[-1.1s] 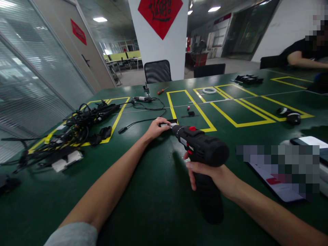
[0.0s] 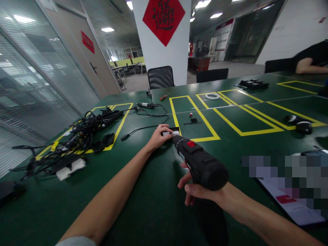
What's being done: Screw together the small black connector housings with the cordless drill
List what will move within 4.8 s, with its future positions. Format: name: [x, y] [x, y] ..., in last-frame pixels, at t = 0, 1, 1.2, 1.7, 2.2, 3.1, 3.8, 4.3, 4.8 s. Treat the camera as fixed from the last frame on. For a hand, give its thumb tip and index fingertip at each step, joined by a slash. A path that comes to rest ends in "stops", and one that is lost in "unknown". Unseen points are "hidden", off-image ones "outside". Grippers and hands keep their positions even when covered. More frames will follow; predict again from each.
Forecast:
right hand: [184, 188]/[180, 175] [187, 184]/[188, 180] [187, 184]/[189, 180] [187, 182]/[189, 178] [188, 183]/[189, 179] [187, 181]/[188, 187] [188, 181]/[186, 184] [187, 182]/[191, 193] [188, 180]/[185, 182]

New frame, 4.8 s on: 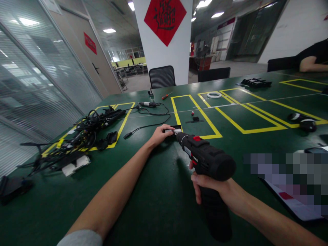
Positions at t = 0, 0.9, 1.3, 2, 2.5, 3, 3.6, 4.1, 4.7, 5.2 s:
right hand: [191, 174]/[187, 177] [191, 177]/[190, 181] [191, 179]/[186, 171] [191, 180]/[185, 171] [190, 176]/[187, 173] [190, 177]/[188, 173] [192, 176]/[189, 171] stops

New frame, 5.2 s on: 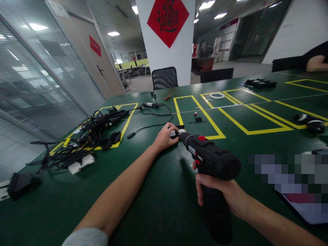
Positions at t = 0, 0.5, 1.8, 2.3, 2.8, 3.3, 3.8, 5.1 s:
black and red cordless drill: [212, 159] [212, 159] [213, 159] [211, 159] [214, 158] [217, 157] [211, 159] [205, 157]
small black and white connector housing: [177, 131] [178, 131] [178, 131] [177, 130] [177, 130] [176, 130] [176, 131] [184, 127]
right hand: [197, 176]/[193, 170] [197, 175]/[193, 169] [197, 175]/[193, 169] [195, 176]/[194, 173] [196, 173]/[192, 167] [199, 171]/[194, 168] [197, 178]/[187, 165] [195, 181]/[195, 185]

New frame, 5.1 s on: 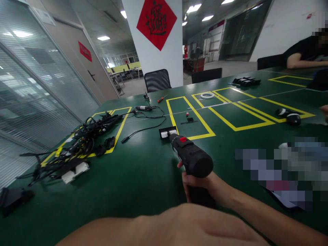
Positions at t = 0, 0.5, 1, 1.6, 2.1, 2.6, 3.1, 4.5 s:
black and red cordless drill: [192, 157] [194, 158] [194, 158] [195, 158] [195, 157] [198, 156] [197, 155] [184, 158]

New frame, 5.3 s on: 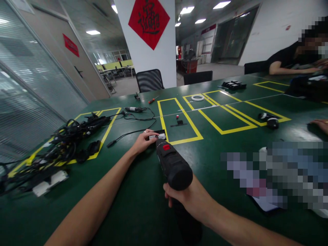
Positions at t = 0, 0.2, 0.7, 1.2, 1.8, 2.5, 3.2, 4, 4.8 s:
black and red cordless drill: [173, 166] [178, 165] [181, 163] [178, 165] [182, 164] [172, 148] [177, 150] [175, 151] [174, 152]
left hand: [157, 139]/[159, 135] [158, 141]/[160, 136] [159, 142]/[160, 135] [159, 142]/[160, 135] [158, 141]/[160, 136] [154, 135]/[156, 130] stops
right hand: [162, 193]/[166, 185] [161, 189]/[166, 187] [165, 184]/[167, 184] [164, 190]/[166, 197] [167, 187]/[167, 174] [162, 170]/[163, 171] [166, 170]/[167, 167] [164, 173]/[166, 169] [163, 171]/[166, 168]

